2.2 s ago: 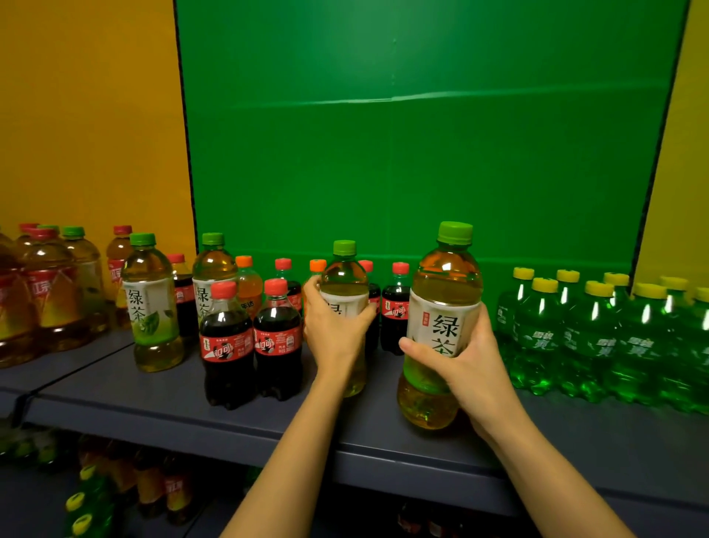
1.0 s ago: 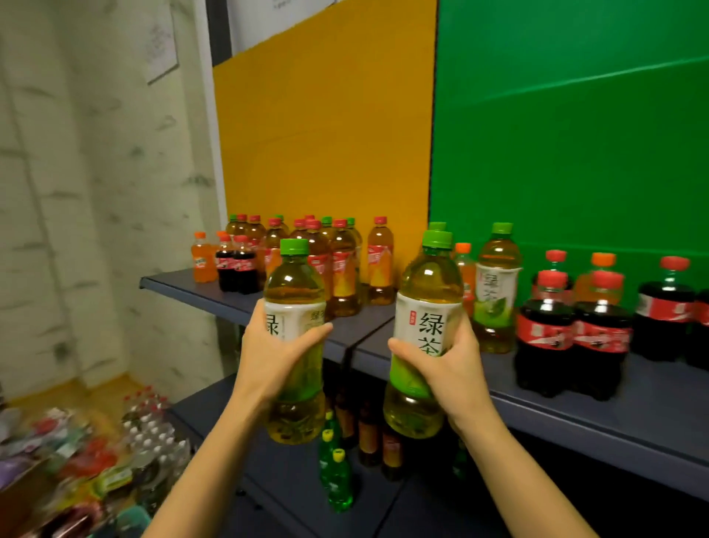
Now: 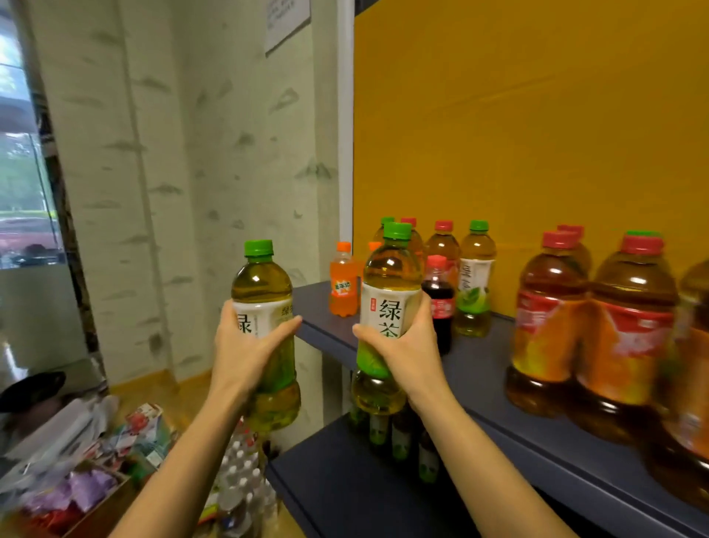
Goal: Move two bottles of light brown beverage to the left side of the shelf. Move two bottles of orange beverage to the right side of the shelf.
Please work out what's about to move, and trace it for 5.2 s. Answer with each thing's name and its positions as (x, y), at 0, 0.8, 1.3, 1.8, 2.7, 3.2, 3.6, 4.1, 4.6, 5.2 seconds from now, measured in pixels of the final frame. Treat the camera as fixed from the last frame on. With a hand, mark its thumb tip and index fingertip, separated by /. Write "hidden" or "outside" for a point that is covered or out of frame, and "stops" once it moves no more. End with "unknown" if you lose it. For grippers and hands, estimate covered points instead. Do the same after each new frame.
green tea bottle with green cap: (264, 336) (284, 257) (315, 248) (323, 232) (323, 232) (323, 232) (323, 232) hidden hidden hidden
green tea bottle with green cap: (388, 319) (294, 253) (306, 263) (306, 260) (308, 260) (308, 260) (308, 260) hidden hidden hidden
small orange soda bottle: (345, 280) (345, 280) (345, 280) (345, 280) (347, 275) (331, 278) (319, 279) (470, 401) hidden hidden
small orange soda bottle: (373, 251) (373, 251) (373, 251) (373, 251) (367, 275) (355, 277) (351, 307) outside hidden hidden
left hand: (301, 317)/(266, 291) (297, 250)/(287, 240) (317, 237)/(316, 243) (295, 238)/(299, 237) (357, 285)/(345, 263) (342, 282)/(338, 266) (321, 282)/(333, 267) (485, 433)/(506, 381) unknown
right hand: (351, 326)/(393, 280) (271, 259)/(305, 236) (286, 265)/(320, 246) (288, 263)/(324, 243) (360, 258)/(379, 241) (340, 258)/(366, 259) (344, 273)/(367, 281) (623, 503)/(686, 534) unknown

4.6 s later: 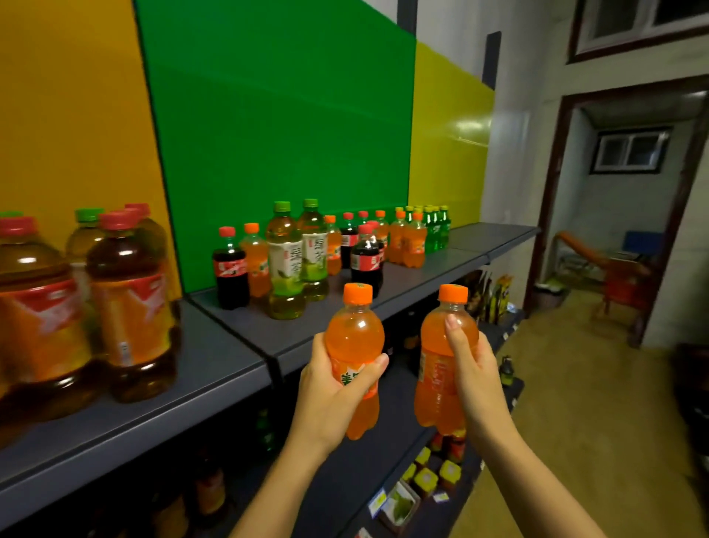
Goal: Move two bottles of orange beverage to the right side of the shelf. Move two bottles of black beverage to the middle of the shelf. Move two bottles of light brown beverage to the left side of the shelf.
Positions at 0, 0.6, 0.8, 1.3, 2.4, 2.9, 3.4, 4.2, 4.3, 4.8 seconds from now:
small orange soda bottle: (356, 361) (424, 258) (422, 250) (409, 239) (398, 243) stops
small orange soda bottle: (446, 359) (463, 260) (460, 250) (439, 241) (431, 239) (431, 239) (431, 239) hidden hidden hidden
small cola bottle with red cap: (366, 261) (366, 261) (366, 261) (366, 261) (366, 261) (366, 261) (355, 263) (334, 271) stops
small cola bottle with red cap: (376, 253) (376, 253) (376, 253) (376, 253) (376, 253) (376, 253) (366, 258) (348, 270) stops
green tea bottle with green cap: (312, 251) (312, 251) (312, 251) (312, 251) (312, 251) (312, 251) (312, 251) (312, 251) (312, 251) (308, 232)
left hand: (390, 362)/(363, 336) (441, 257)/(425, 245) (436, 249)/(423, 240) (419, 235)/(403, 229) (412, 241)/(404, 234) (387, 248)/(357, 241) (370, 266)/(348, 255) (309, 245)/(280, 229) (304, 250)/(262, 233) (300, 259)/(273, 249)
right hand: (449, 323)/(438, 323) (468, 236)/(459, 242) (462, 229)/(458, 234) (441, 225)/(437, 227) (444, 217)/(445, 204) (392, 245)/(384, 228) (370, 254)/(369, 235) (337, 202)/(328, 188) (320, 209)/(311, 189) (306, 241)/(293, 222)

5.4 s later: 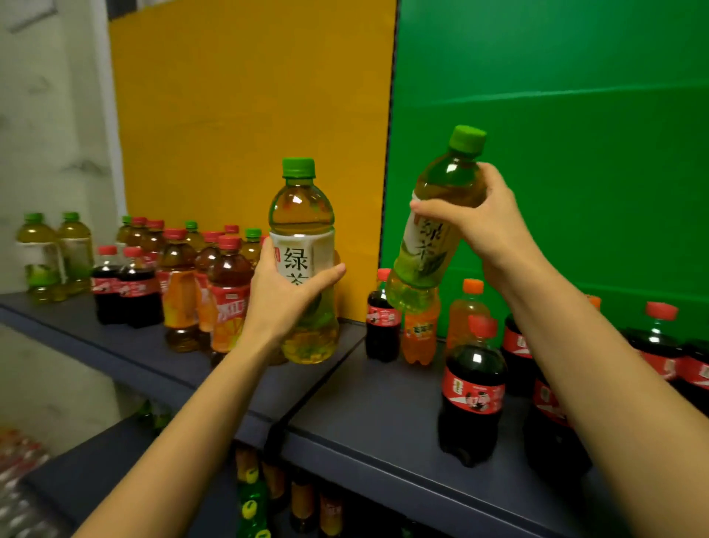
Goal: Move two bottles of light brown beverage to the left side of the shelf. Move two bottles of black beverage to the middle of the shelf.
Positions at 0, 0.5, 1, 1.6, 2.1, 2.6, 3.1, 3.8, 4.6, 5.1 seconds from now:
green tea bottle with green cap: (304, 261) (10, 301) outside outside (17, 263) (55, 264) (60, 261) (60, 262) hidden hidden
green tea bottle with green cap: (438, 220) (189, 272) (9, 286) (35, 259) (75, 258) (65, 239) (65, 239) (65, 239) hidden hidden
small cola bottle with red cap: (109, 286) (109, 286) (109, 286) (109, 286) (109, 286) (109, 286) (109, 286) (116, 285) (73, 297) (165, 377)
small cola bottle with red cap: (138, 287) (138, 287) (138, 287) (138, 287) (138, 287) (138, 287) (136, 287) (133, 287) (82, 327) (169, 479)
left hand: (346, 270)/(308, 233) (49, 300)/(46, 261) outside outside (22, 265)/(35, 245) (60, 264)/(58, 247) (67, 262)/(53, 238) (112, 292)/(128, 272) (38, 298)/(97, 284) (135, 397)/(182, 354)
right hand: (411, 203)/(444, 169) (162, 230)/(201, 205) outside/(34, 224) (8, 236)/(63, 221) (64, 239)/(104, 233) (67, 235)/(95, 224) (61, 239)/(66, 227) (98, 276)/(142, 273) (53, 296)/(98, 291) (124, 412)/(189, 411)

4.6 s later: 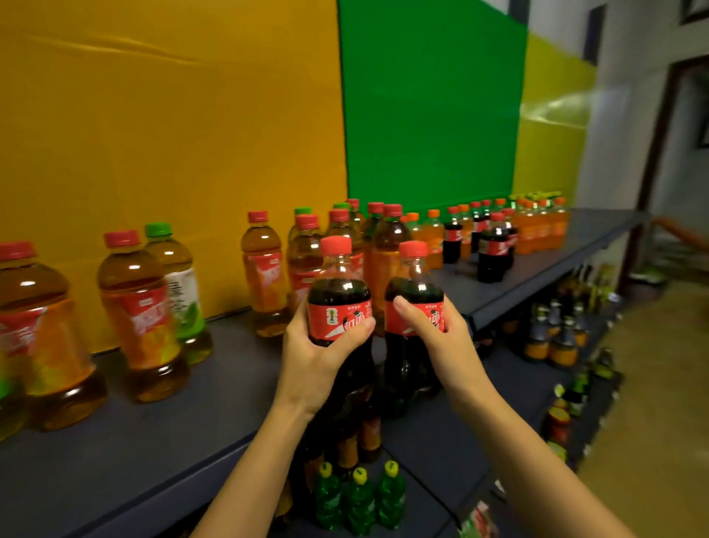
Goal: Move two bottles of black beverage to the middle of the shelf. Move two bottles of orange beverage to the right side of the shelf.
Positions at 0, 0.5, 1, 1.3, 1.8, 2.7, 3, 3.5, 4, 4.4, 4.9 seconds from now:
small cola bottle with red cap: (340, 324) (510, 284) (513, 258) (504, 250) (484, 247) (476, 245) stops
small cola bottle with red cap: (414, 322) (578, 285) (571, 253) (537, 242) (514, 236) (498, 238) stops
small orange soda bottle: hidden (411, 243) (411, 243) (411, 243) (411, 243) (411, 243) (411, 243) (412, 244) (434, 185) (509, 151) (539, 211)
small orange soda bottle: hidden (429, 233) (429, 233) (429, 233) (429, 233) (429, 233) (429, 233) (424, 238) (455, 181) (537, 143) (563, 204)
left hand: (373, 325)/(353, 292) (537, 285)/(512, 263) (534, 256)/(510, 241) (520, 250)/(503, 237) (499, 245)/(476, 235) (436, 203)/(420, 198) (428, 224)/(395, 208) (423, 238)/(409, 225) (447, 178)/(437, 160) (524, 143)/(512, 132) (560, 195)/(544, 189)
right hand: (395, 305)/(394, 284) (573, 269)/(564, 260) (567, 242)/(560, 235) (532, 235)/(531, 224) (515, 232)/(508, 223) (465, 187)/(456, 180) (435, 217)/(418, 205) (428, 232)/(419, 225) (462, 178)/(441, 168) (534, 131)/(536, 125) (568, 195)/(560, 183)

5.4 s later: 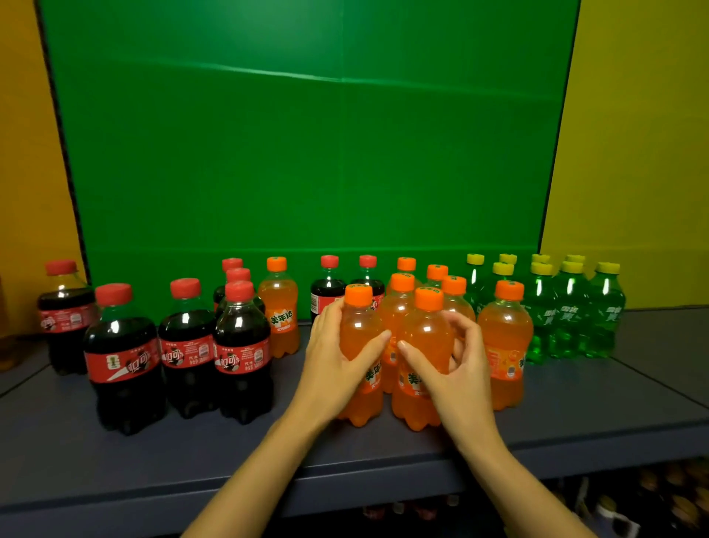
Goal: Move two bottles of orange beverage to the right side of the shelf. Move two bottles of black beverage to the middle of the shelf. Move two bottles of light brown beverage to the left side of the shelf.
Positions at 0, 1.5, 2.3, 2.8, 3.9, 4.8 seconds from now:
small cola bottle with red cap: (327, 291) (329, 293) (332, 224) (219, 145) outside outside
small cola bottle with red cap: (369, 280) (365, 286) (376, 208) (338, 149) (76, 373) outside
left hand: (395, 332)/(365, 291) (342, 295)/(318, 277) (359, 216)/(319, 199) (262, 109)/(221, 102) (45, 353)/(17, 314) outside
right hand: (397, 349)/(433, 307) (366, 295)/(361, 267) (358, 203)/(369, 175) (318, 114)/(331, 96) (61, 355)/(104, 317) outside

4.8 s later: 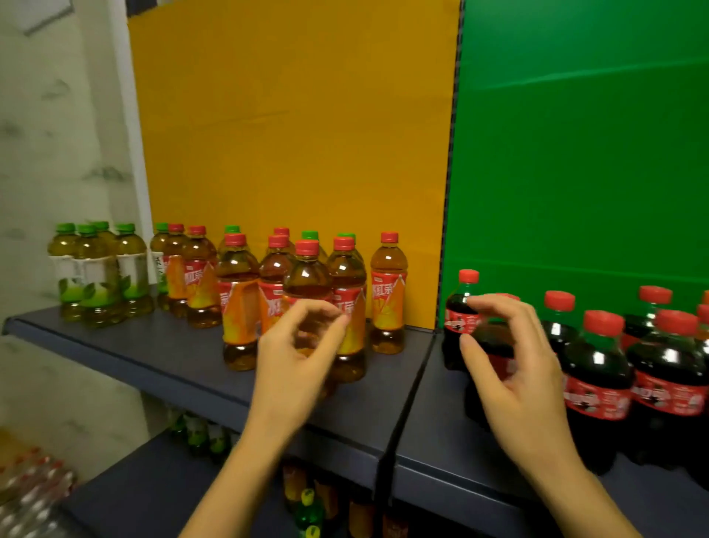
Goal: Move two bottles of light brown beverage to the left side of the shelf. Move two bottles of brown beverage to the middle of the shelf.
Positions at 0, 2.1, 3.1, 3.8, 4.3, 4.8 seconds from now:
green tea bottle with green cap: (229, 240) (314, 249) (80, 164) (124, 292) (145, 289) (145, 289)
green tea bottle with green cap: (311, 242) (341, 250) (152, 140) (165, 283) (175, 291) (175, 291)
left hand: (348, 319)/(349, 315) (307, 246)/(316, 226) (71, 126)/(58, 110) (126, 256)/(108, 235) (112, 232)/(135, 234) (169, 229)/(176, 227)
right hand: (459, 333)/(459, 299) (327, 245)/(343, 241) (130, 79)/(154, 77) (142, 242)/(147, 233) (139, 224)/(167, 222) (180, 233)/(201, 230)

